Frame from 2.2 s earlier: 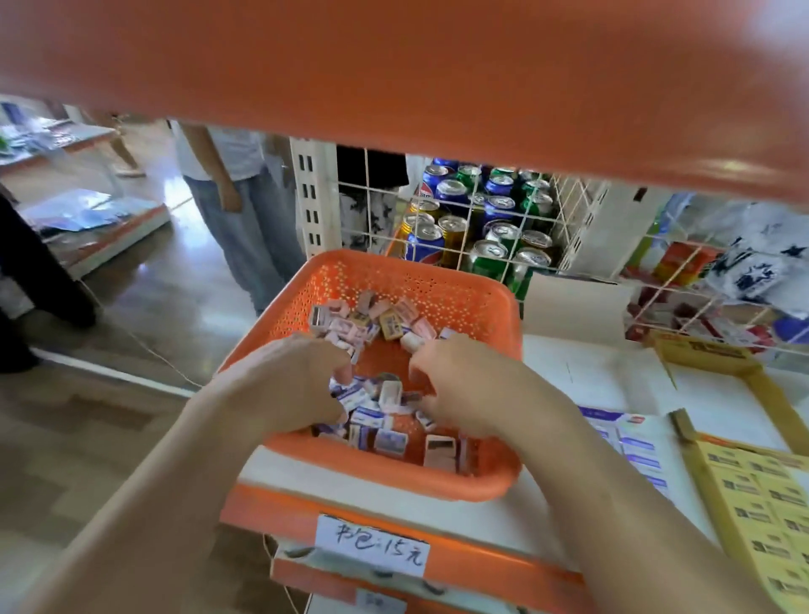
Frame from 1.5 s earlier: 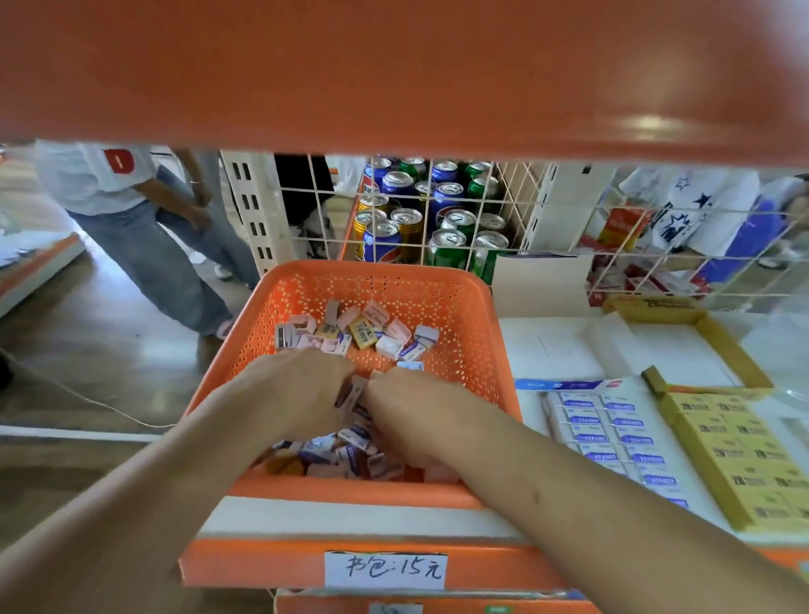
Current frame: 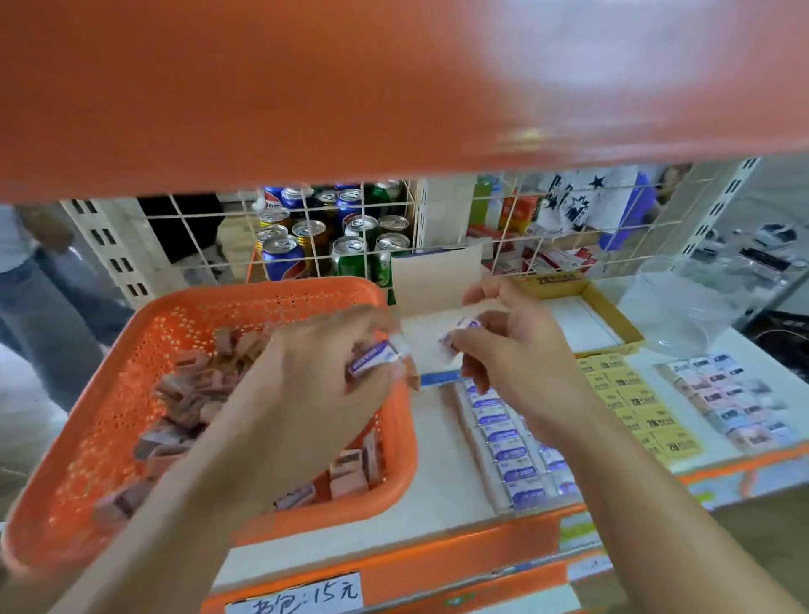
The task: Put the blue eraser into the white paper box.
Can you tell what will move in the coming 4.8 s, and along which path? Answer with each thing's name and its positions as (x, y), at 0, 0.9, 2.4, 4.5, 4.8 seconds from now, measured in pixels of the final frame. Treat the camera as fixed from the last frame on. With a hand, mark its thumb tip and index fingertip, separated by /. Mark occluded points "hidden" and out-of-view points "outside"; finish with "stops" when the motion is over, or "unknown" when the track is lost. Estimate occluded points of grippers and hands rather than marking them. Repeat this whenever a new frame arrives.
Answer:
blue and white eraser: (374, 357) (466, 387) (476, 382) hidden (476, 382)
blue and white eraser: (461, 334) (530, 378) (517, 376) hidden hidden
blue and white eraser: hidden hidden hidden (297, 418) (469, 336)
blue and white eraser: hidden hidden hidden (377, 326) (488, 336)
left hand: (405, 360)/(418, 328) (482, 389)/(488, 366) (494, 364)/(477, 375) (295, 418)/(292, 422) (468, 329)/(479, 325)
right hand: (449, 340)/(454, 311) (535, 374)/(535, 375) (528, 365)/(518, 364) (388, 315)/(382, 318) (488, 343)/(482, 331)

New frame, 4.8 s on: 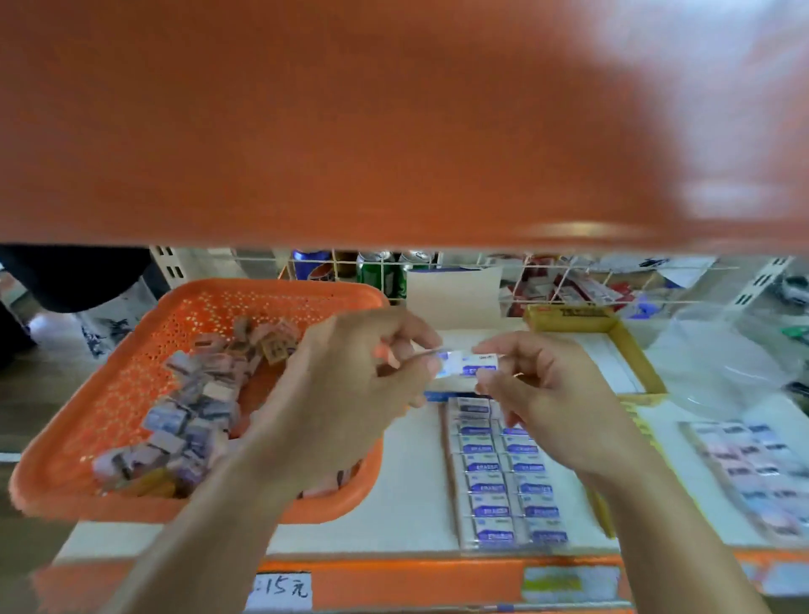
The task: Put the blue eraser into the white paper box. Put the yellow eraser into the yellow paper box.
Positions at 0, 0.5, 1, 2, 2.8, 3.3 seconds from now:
blue and white eraser: (442, 363) (486, 429) (478, 429) (485, 430) (488, 426) (489, 423)
blue and white eraser: (478, 365) (552, 423) (534, 427) (529, 428) stops
left hand: (443, 357)/(453, 354) (477, 431)/(493, 414) (475, 435)/(483, 427) (466, 413)/(484, 402) (487, 408)/(488, 390) (483, 408)/(485, 378)
right hand: (478, 371)/(470, 359) (555, 428)/(551, 419) (537, 420)/(527, 409) (532, 423)/(533, 419) (525, 421)/(512, 398) (521, 423)/(511, 398)

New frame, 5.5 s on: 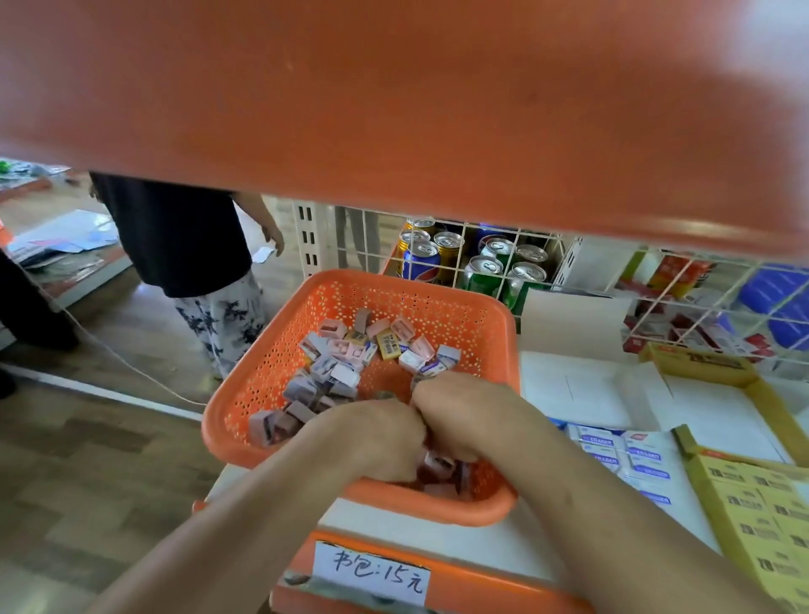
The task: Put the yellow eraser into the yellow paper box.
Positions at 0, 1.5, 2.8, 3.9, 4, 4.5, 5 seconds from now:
left hand: (405, 459)/(398, 462) outside outside outside outside outside (362, 422)/(364, 401)
right hand: (441, 438)/(422, 425) outside outside outside outside outside (448, 393)/(434, 381)

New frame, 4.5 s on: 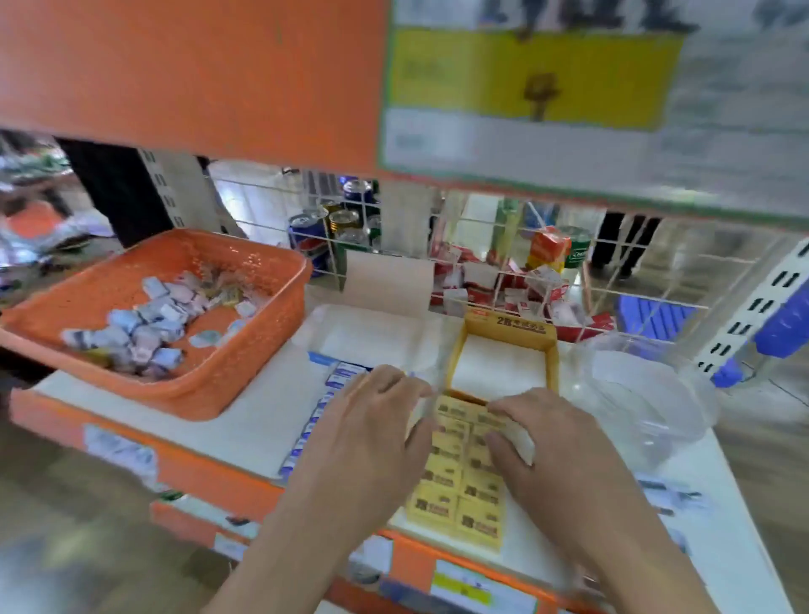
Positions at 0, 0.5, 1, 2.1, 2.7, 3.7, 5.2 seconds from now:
blue pencil sharpener: hidden hidden hidden (528, 488) (630, 496) (653, 497) hidden
pale pencil sharpener: hidden hidden hidden (626, 510) (693, 525) (685, 513) hidden
left hand: (442, 400)/(443, 378) (110, 339)/(135, 328) (148, 345)/(141, 344) (528, 499)/(519, 494) (639, 503)/(650, 474) (657, 506)/(672, 478) (243, 355)/(257, 362)
right hand: (479, 420)/(471, 406) (147, 309)/(155, 304) (215, 350)/(217, 333) (644, 500)/(606, 554) (705, 516)/(729, 573) (682, 533)/(697, 511) (328, 386)/(318, 356)

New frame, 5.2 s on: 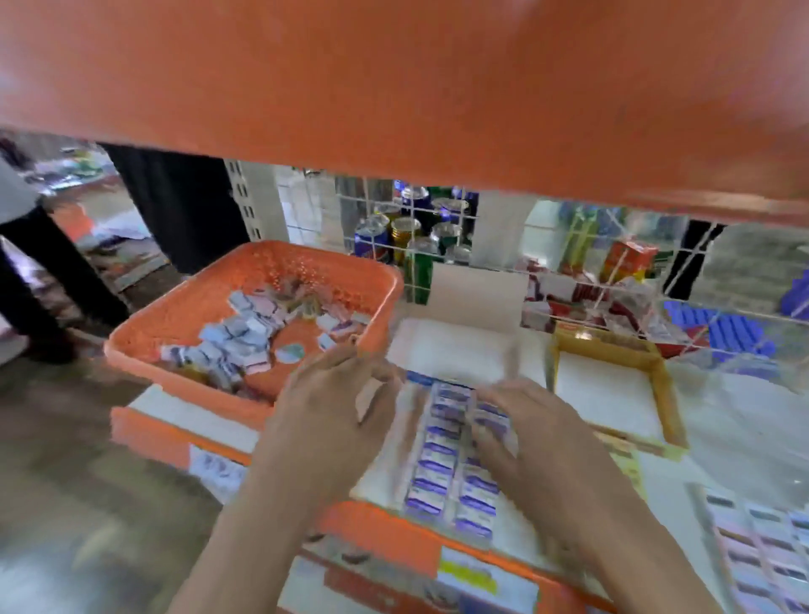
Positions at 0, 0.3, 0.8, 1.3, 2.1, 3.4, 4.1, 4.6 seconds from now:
pink pencil sharpener: hidden (235, 356) (242, 330) (250, 301) (710, 543) outside outside hidden
blue pencil sharpener: hidden hidden hidden (324, 304) (787, 557) hidden outside outside
left hand: (392, 379)/(394, 384) (236, 350)/(236, 349) (254, 365)/(260, 359) (283, 312)/(266, 295) (712, 560)/(742, 540) outside outside/(788, 527) (783, 531)/(766, 463)
right hand: (471, 412)/(453, 379) (294, 339)/(292, 323) (324, 353)/(312, 324) (309, 315)/(306, 288) (768, 563)/(790, 550) outside outside outside/(802, 532)

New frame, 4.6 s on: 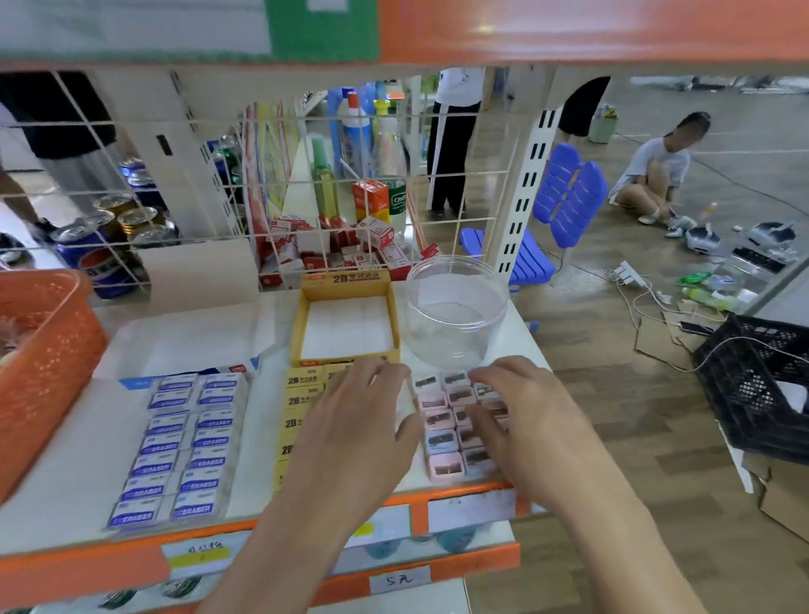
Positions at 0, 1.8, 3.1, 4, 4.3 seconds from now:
blue and white eraser: hidden outside (50, 376) (147, 425) (154, 423)
blue and white eraser: hidden hidden (114, 381) (143, 413) (150, 416)
left hand: (427, 389)/(417, 341) outside (84, 368)/(70, 356) (139, 422)/(132, 413) (153, 419)/(128, 407)
right hand: (470, 407)/(464, 381) outside/(11, 364) (187, 393)/(185, 378) (189, 414)/(184, 395) (191, 415)/(190, 369)

